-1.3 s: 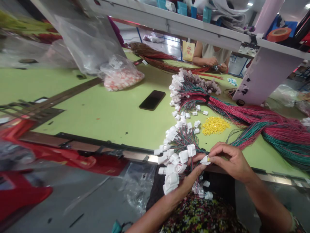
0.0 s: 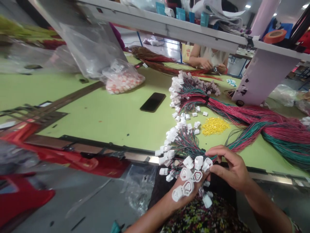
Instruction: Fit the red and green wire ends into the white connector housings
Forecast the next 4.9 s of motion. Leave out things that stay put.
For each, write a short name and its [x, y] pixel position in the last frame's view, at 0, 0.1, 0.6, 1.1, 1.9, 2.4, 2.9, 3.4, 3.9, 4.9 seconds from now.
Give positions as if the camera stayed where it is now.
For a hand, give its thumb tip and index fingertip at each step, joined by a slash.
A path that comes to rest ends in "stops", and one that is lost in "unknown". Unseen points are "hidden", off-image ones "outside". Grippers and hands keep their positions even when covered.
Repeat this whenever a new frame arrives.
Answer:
bunch of wires with white connectors: [190, 176] [188, 175] [181, 166] [180, 165] [178, 164] [180, 168] [181, 170] [182, 170] [200, 183] [182, 166]
small yellow plastic insert: hidden hidden hidden hidden [206, 149] [207, 159] hidden hidden hidden hidden
right hand: [211, 168]/[209, 157] [210, 168]/[208, 163] [213, 142]/[211, 142] [209, 137]/[208, 139] [207, 146]/[206, 148] [212, 161]/[205, 161] [208, 161]/[208, 160] [219, 176]/[215, 173] [211, 168]/[209, 162] [207, 139]/[205, 140]

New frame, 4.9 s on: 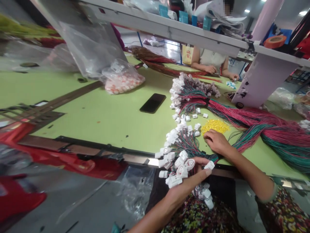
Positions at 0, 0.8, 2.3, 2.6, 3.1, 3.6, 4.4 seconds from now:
bunch of wires with white connectors: [183, 168] [181, 169] [183, 173] [183, 174] [185, 177] stops
right hand: [208, 141]/[205, 142] [209, 141]/[208, 143] [216, 167]/[210, 166] [215, 167]/[210, 167] [214, 167]/[212, 166] [214, 166]/[213, 165] [217, 166]/[212, 165]

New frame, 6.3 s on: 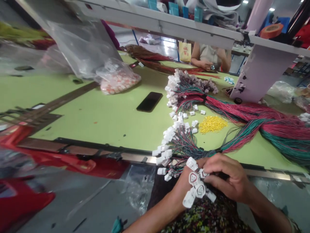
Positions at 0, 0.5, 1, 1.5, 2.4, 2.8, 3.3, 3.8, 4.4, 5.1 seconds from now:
bunch of wires with white connectors: [194, 180] [181, 166] [181, 165] [181, 165] [180, 166] [177, 166] [178, 169] [179, 172] [183, 173] [190, 175]
small yellow plastic insert: hidden hidden hidden hidden hidden [208, 148] [207, 157] [208, 159] hidden hidden
left hand: [212, 172]/[215, 173] [211, 165]/[211, 160] [210, 161]/[210, 159] [210, 161]/[208, 159] [208, 161]/[207, 159] [206, 161]/[204, 154] [205, 162]/[204, 155] [206, 164]/[206, 158] [210, 168]/[210, 158] unknown
right hand: [207, 178]/[203, 173] [213, 161]/[208, 160] [215, 134]/[213, 133] [215, 134]/[212, 135] [211, 137]/[207, 139] [209, 146]/[205, 147] [213, 158]/[205, 158] [208, 161]/[209, 159] [212, 168]/[210, 160] [207, 172]/[201, 170]

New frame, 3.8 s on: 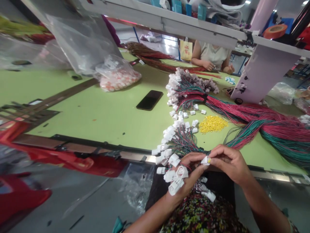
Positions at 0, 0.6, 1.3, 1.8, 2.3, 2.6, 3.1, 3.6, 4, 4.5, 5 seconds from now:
bunch of wires with white connectors: [179, 172] [183, 174] [190, 176] [183, 172] [180, 168] [179, 169] [177, 167] [175, 165] stops
small yellow plastic insert: hidden hidden hidden hidden hidden hidden [211, 141] [210, 152] [209, 154] [209, 154] [210, 156]
right hand: [209, 162]/[209, 160] [212, 168]/[210, 160] [207, 173]/[202, 171] [221, 134]/[213, 127] [219, 137]/[213, 135] [215, 139]/[211, 141] [210, 140]/[210, 143] [210, 153]/[209, 153] [209, 156]/[207, 155] [211, 153]/[208, 156] [212, 157]/[208, 156]

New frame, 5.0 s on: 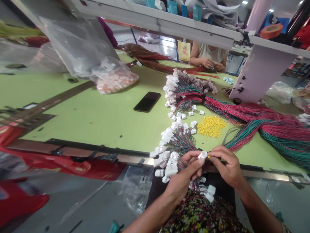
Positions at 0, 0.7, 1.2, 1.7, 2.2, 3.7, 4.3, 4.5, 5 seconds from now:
bunch of wires with white connectors: [174, 166] [174, 174] [175, 177] [172, 174] [195, 182] [186, 184] stops
left hand: [206, 158]/[203, 157] [207, 167]/[204, 161] [208, 170]/[207, 165] [202, 160]/[206, 159] [215, 174]/[216, 180] [214, 187]/[214, 183] [217, 194]/[217, 188] [218, 192]/[217, 188] [217, 190]/[215, 186]
right hand: [211, 158]/[206, 157] [212, 165]/[205, 163] [210, 165]/[209, 160] [219, 188]/[217, 186] [203, 171]/[197, 166] [207, 147]/[205, 151] [199, 150]/[193, 146] [197, 150]/[193, 149] [209, 147]/[204, 148]

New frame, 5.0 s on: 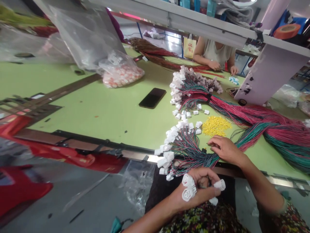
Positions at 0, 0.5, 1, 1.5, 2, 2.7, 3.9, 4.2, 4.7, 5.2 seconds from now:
bunch of wires with white connectors: [191, 185] [186, 180] [180, 169] [184, 175] [185, 181] [187, 181] [192, 179] [181, 173] [179, 167] [179, 165]
small yellow plastic insert: hidden hidden [213, 155] [217, 163] [214, 164] hidden hidden hidden hidden hidden
left hand: [221, 192]/[220, 188] [216, 180]/[215, 175] [210, 163]/[208, 161] [211, 165]/[210, 160] [210, 167]/[210, 161] [215, 170]/[214, 165] [212, 165]/[215, 161] [209, 162]/[208, 156] [206, 156]/[206, 152] [206, 155]/[207, 154]
right hand: [213, 147]/[208, 148] [208, 147]/[208, 150] [214, 156]/[213, 156] [218, 163]/[216, 163] [217, 164]/[214, 166] [218, 170]/[215, 164] [216, 162]/[216, 163] [213, 141]/[210, 142] [212, 150]/[210, 152] [212, 156]/[209, 154]

